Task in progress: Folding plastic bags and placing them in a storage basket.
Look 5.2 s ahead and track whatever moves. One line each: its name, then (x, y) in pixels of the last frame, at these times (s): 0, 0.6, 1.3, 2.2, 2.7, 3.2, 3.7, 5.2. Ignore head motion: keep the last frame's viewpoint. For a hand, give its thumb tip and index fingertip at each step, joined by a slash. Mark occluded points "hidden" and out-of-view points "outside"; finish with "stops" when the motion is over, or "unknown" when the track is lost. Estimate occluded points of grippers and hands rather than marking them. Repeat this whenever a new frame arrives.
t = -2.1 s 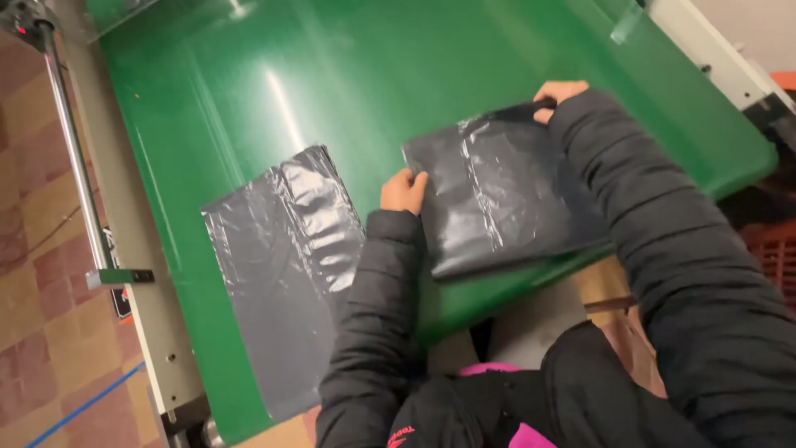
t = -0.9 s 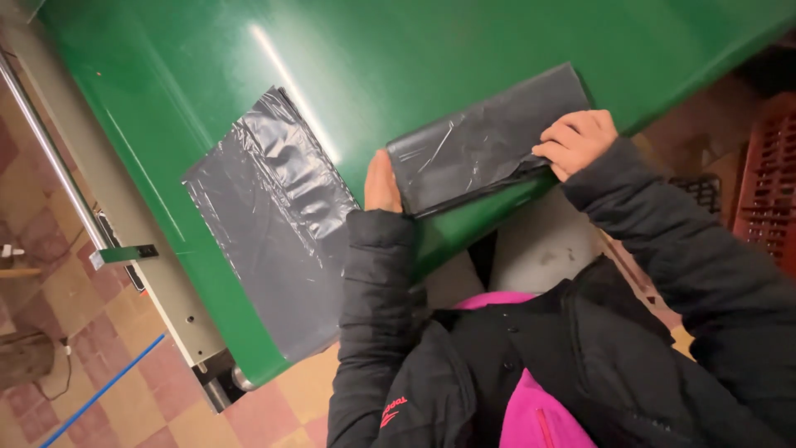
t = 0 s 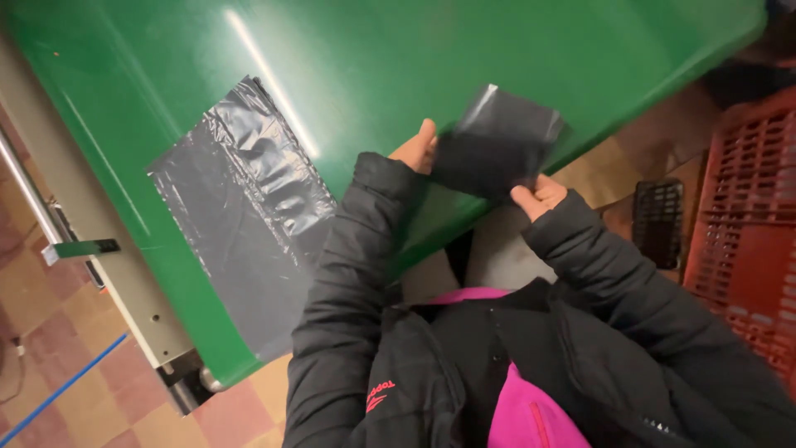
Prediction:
dark gray plastic bag: (498, 143) (508, 145) (533, 116) (533, 116) (533, 116) (533, 116) (533, 116) (537, 85)
dark gray plastic bag: (246, 214) (246, 214) (246, 214) (248, 207) (276, 189) (279, 191) (257, 192) (442, 100)
left hand: (439, 130)/(460, 157) (465, 131)/(448, 140) (294, 342)/(285, 350) (185, 253)/(223, 232) (268, 228)/(254, 223) (250, 199)/(283, 185) (219, 238)/(224, 221) (395, 128)/(388, 108)
right hand: (510, 199)/(507, 195) (517, 165)/(538, 153) (434, 280)/(439, 278) (393, 111)/(385, 116) (333, 109)/(331, 86) (307, 131)/(300, 116) (362, 175)/(354, 177) (471, 130)/(500, 84)

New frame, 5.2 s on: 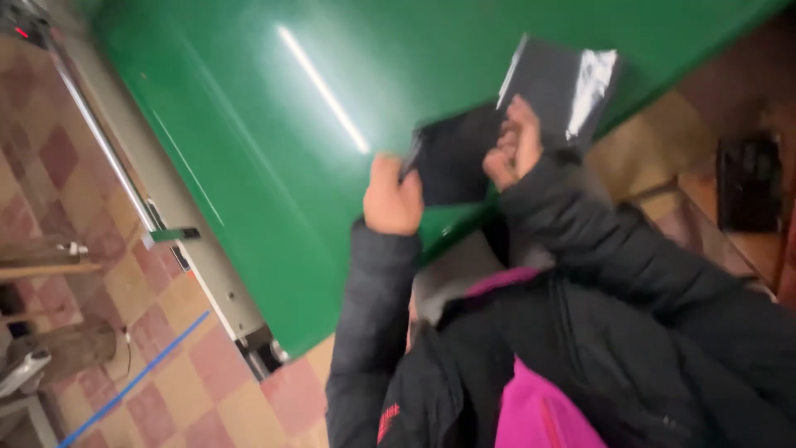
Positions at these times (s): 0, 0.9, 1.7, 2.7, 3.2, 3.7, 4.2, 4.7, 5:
dark gray plastic bag: (560, 93) (534, 97) outside hidden hidden hidden hidden hidden hidden
dark gray plastic bag: (454, 156) (509, 114) outside hidden hidden hidden hidden hidden hidden
dark gray plastic bag: hidden hidden outside outside (543, 58) (529, 57) (521, 61) (546, 72) (559, 53)
left hand: (412, 172)/(401, 154) (540, 70)/(538, 49) (520, 116)/(511, 98) (591, 135)/(587, 111) (519, 117)/(521, 109) (427, 62)/(416, 71) (511, 45)/(493, 32) (435, 112)/(450, 114) (551, 78)/(524, 41)
right hand: (492, 156)/(517, 105) (566, 74)/(555, 33) outside (637, 126)/(623, 125) (706, 9)/outside outside outside (644, 36)/(635, 37) (593, 77)/(585, 32)

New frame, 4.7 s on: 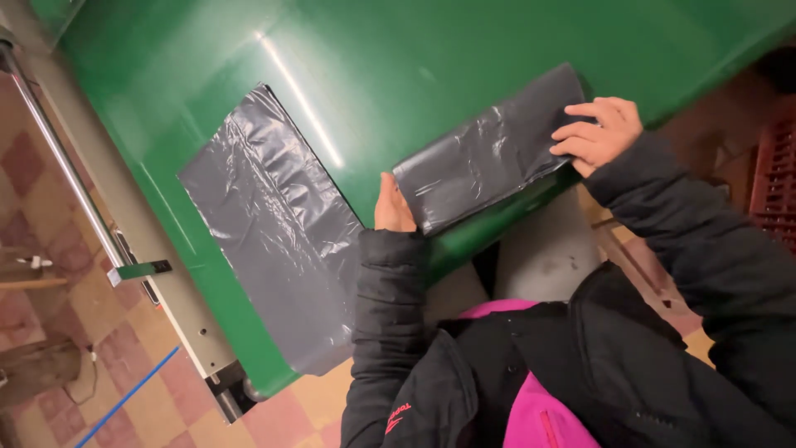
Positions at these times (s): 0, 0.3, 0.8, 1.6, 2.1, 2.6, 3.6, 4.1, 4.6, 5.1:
dark gray plastic bag: (488, 152) (505, 141) (493, 168) (487, 186) (482, 115) stops
dark gray plastic bag: (276, 227) (276, 227) (276, 227) (276, 227) (276, 227) (276, 226) (357, 198) (349, 201) (337, 186) (358, 193)
left hand: (375, 177)/(394, 175) (483, 171)/(458, 133) (466, 233)/(449, 191) (449, 176)/(433, 180) (313, 363)/(309, 373) (265, 372)/(274, 371) (274, 223)/(256, 218) (240, 227)/(283, 205) (274, 251)/(243, 233) (323, 245)/(328, 247)
right hand: (570, 149)/(561, 149) (520, 180)/(515, 137) (534, 146)/(541, 103) (521, 194)/(517, 189) (448, 296)/(442, 281) (424, 307)/(406, 295) (331, 128)/(322, 106) (319, 137)/(305, 126) (394, 171)/(381, 171) (371, 260)/(355, 253)

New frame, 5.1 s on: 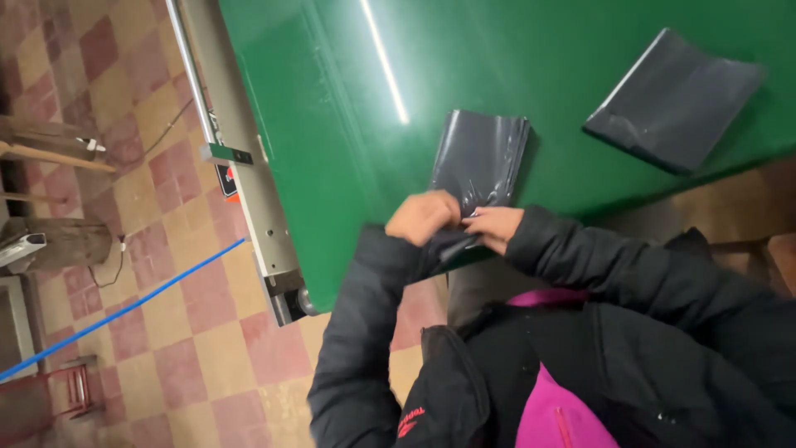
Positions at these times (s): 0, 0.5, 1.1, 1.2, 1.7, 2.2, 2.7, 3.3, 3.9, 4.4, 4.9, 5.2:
dark gray plastic bag: (674, 102) (674, 102) (700, 78) (690, 80) (709, 131) outside outside outside hidden hidden hidden hidden
dark gray plastic bag: (475, 174) (478, 157) (704, 81) (694, 82) (702, 135) outside outside outside hidden hidden hidden hidden
dark gray plastic bag: hidden hidden hidden hidden hidden hidden hidden outside (740, 68) (728, 65) (647, 65) (660, 55)
left hand: (450, 220)/(448, 224) (443, 152)/(419, 156) (637, 63)/(620, 60) (638, 65)/(618, 67) (656, 111)/(651, 90) (754, 141)/(766, 111) (691, 153)/(687, 132) (676, 159)/(680, 143) (723, 184)/(741, 166) (673, 174)/(701, 148) (559, 47)/(541, 55) (638, 47)/(607, 26)
right hand: (480, 245)/(466, 235) (496, 169)/(483, 162) (743, 61)/outside (729, 64)/(789, 21) (731, 113)/(774, 47) outside outside outside outside outside outside outside

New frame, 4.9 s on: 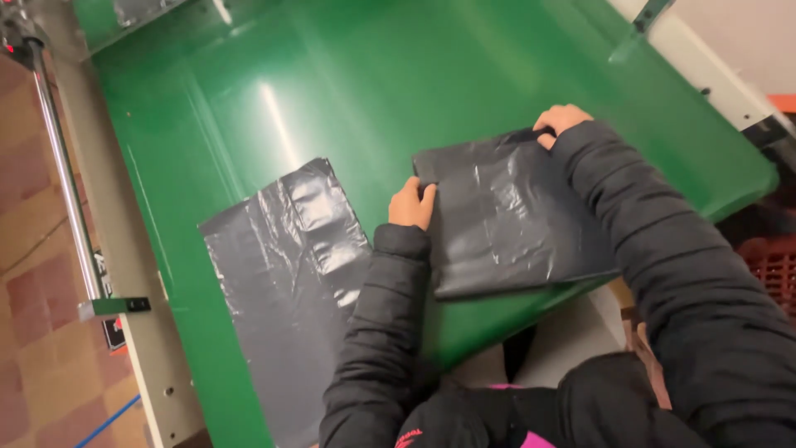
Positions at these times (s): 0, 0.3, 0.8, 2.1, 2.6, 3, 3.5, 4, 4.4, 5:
dark gray plastic bag: (510, 214) (514, 211) (516, 237) (512, 257) (506, 236) (520, 234) stops
dark gray plastic bag: (289, 292) (289, 292) (289, 292) (289, 292) (289, 292) (301, 245) (292, 299) (337, 246) stops
left hand: (433, 185)/(421, 187) (485, 207)/(463, 182) (398, 209)/(445, 214) (476, 245)/(459, 244) (397, 328)/(384, 331) (236, 374)/(245, 369) (240, 425)/(237, 418) (259, 253)/(262, 252) (278, 257)/(271, 247) (256, 261)/(301, 249)
right hand: (539, 137)/(537, 126) (535, 150)/(541, 129) (573, 261)/(564, 250) (532, 284)/(556, 279) (459, 267)/(458, 225) (425, 345)/(433, 347) (417, 387)/(415, 369) (401, 180)/(384, 194) (383, 197)/(387, 193) (354, 193)/(353, 177)

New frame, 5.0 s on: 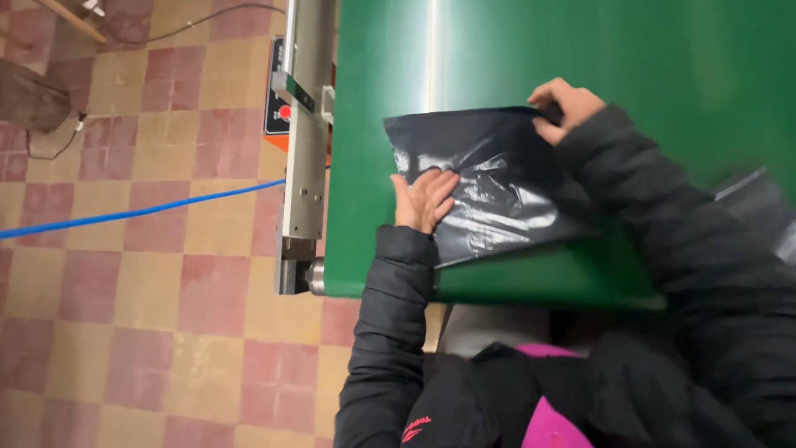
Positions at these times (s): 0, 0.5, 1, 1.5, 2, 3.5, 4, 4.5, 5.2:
dark gray plastic bag: (759, 212) (759, 212) (759, 212) (759, 212) (764, 226) outside hidden hidden hidden
dark gray plastic bag: (491, 184) (502, 209) (526, 219) (537, 189) (760, 230) outside hidden hidden hidden
left hand: (392, 174)/(438, 169) (446, 256)/(419, 216) (499, 219)/(502, 233) (524, 186)/(505, 180) (748, 194)/(721, 177) (668, 277)/(678, 250) (682, 327)/(690, 280) (676, 332)/(704, 292) outside
right hand: (539, 121)/(544, 98) (565, 238)/(557, 234) (517, 281)/(503, 271) (556, 224)/(564, 220) outside outside outside outside outside

